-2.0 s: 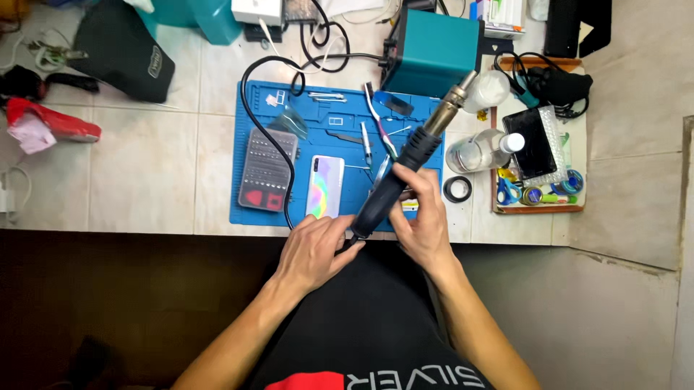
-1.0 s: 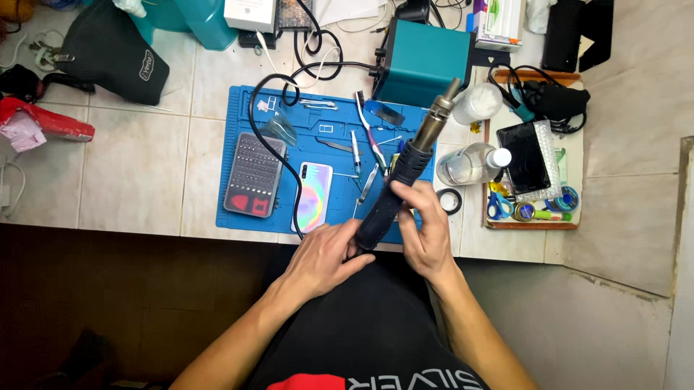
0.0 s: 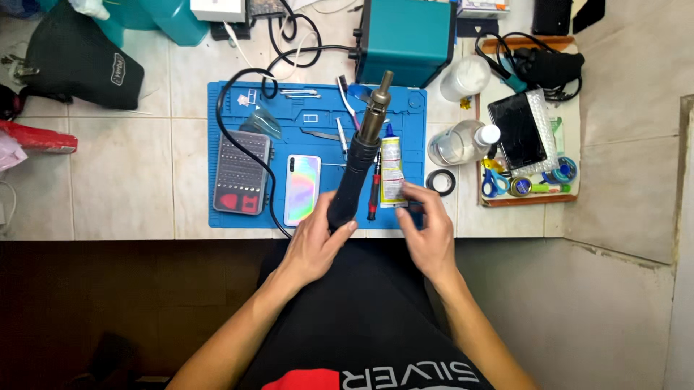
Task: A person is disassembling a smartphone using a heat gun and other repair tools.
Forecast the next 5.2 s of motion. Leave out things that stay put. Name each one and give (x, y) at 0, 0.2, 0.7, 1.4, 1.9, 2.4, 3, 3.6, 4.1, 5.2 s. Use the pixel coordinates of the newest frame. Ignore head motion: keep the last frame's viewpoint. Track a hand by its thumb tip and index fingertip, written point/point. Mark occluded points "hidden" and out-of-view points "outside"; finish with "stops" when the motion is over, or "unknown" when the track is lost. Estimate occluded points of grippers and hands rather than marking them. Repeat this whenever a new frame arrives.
black heat gun with metal nozzle: (361, 152) (360, 152) (356, 158) (343, 159) (344, 169) (335, 167) (333, 169) (358, 162) (369, 173) (390, 188)
left hand: (354, 222)/(348, 197) (351, 222)/(345, 200) (347, 225)/(341, 204) (336, 227)/(330, 204) (326, 232)/(322, 205) (315, 228)/(315, 201) (305, 225)/(305, 198) (343, 230)/(340, 199) (348, 240)/(331, 234) (322, 178)/(290, 193)
right hand: (396, 210)/(399, 191) (410, 221)/(418, 203) (398, 226)/(415, 202) (399, 204)/(419, 184) (396, 185)/(422, 165) (373, 189)/(391, 175) (369, 180)/(386, 166) (341, 203)/(338, 188) (360, 206)/(358, 192) (381, 215)/(380, 215)

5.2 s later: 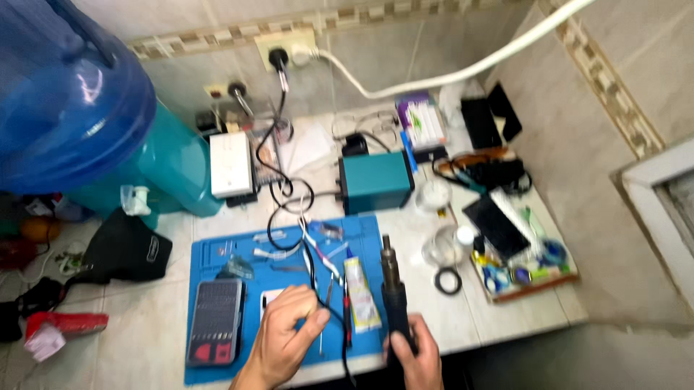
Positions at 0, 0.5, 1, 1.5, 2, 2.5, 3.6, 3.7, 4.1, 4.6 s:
black heat gun with metal nozzle: (395, 301) (393, 297) (392, 294) (399, 292) (403, 290) (407, 287) (440, 285) (447, 290) (469, 294) (480, 291)
teal hot air station: (375, 181) (375, 181) (375, 181) (374, 177) (374, 176) (376, 180) (385, 172) (388, 177) (397, 190) (411, 199)
left hand: (325, 308)/(300, 329) (348, 256)/(334, 267) (355, 206)/(341, 157) (357, 207)/(341, 152) (353, 209)/(338, 148) (358, 218)/(342, 164) (381, 216)/(343, 172) (385, 220)/(346, 178) (405, 234)/(357, 197) (425, 239)/(371, 211)

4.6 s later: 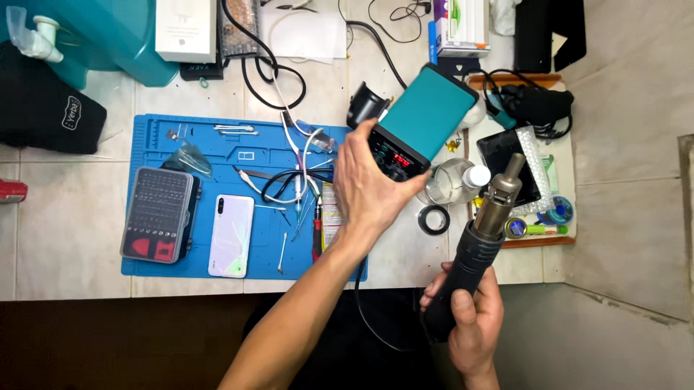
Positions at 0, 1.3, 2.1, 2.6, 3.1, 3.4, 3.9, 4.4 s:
black heat gun with metal nozzle: (477, 249) (482, 235) (479, 229) (466, 227) (469, 238) (454, 247) (466, 228) (485, 213)
teal hot air station: (424, 119) (443, 130) (445, 139) (440, 136) stops
white charging cable: (298, 165) (298, 165) (298, 165) (298, 165) (298, 165) (298, 165) (298, 165) (342, 178)
left hand: (428, 174)/(369, 125) (458, 189)/(397, 145) (457, 196)/(399, 154) (387, 218)/(369, 177) (310, 211)/(304, 193) (303, 214)/(291, 203) (301, 192)/(290, 173) (320, 197)/(314, 190)
right hand: (459, 290)/(448, 269) (464, 278)/(451, 256) (461, 270)/(449, 250) (445, 273)/(435, 251) (447, 279)/(428, 256) (434, 284)/(421, 261) (452, 281)/(435, 247) (483, 271)/(459, 242)

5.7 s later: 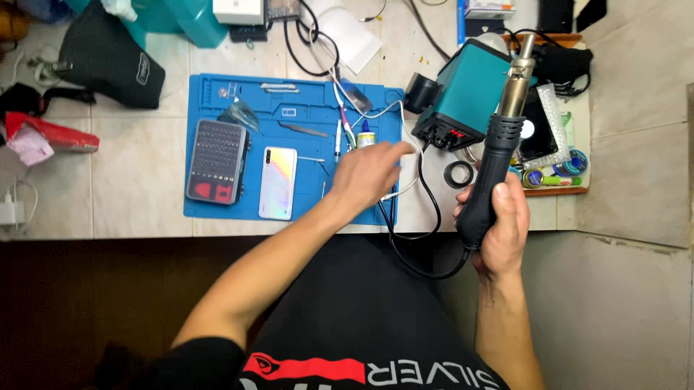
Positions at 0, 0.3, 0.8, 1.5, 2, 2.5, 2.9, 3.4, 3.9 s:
black heat gun with metal nozzle: (501, 139) (509, 147) (507, 161) (469, 126) (506, 134) (518, 150) (506, 143) (456, 119) (424, 97)
white charging cable: (397, 106) (398, 109) (374, 86) (317, 149) (328, 125) (327, 115) stops
left hand: (398, 168)/(402, 158) (407, 154)/(412, 148) (376, 112)/(373, 113) (307, 153)/(332, 133) (267, 160)/(268, 160) (409, 111)/(422, 67) (401, 134)/(407, 92) (408, 138)/(411, 97) (390, 172)/(391, 159)
right hand: (499, 185)/(479, 168) (499, 195)/(482, 175) (493, 209)/(481, 186) (462, 171)/(453, 163) (492, 187)/(485, 169) (483, 197)/(488, 186) (488, 191)/(487, 178) (441, 161)/(447, 157) (418, 135)/(432, 143)

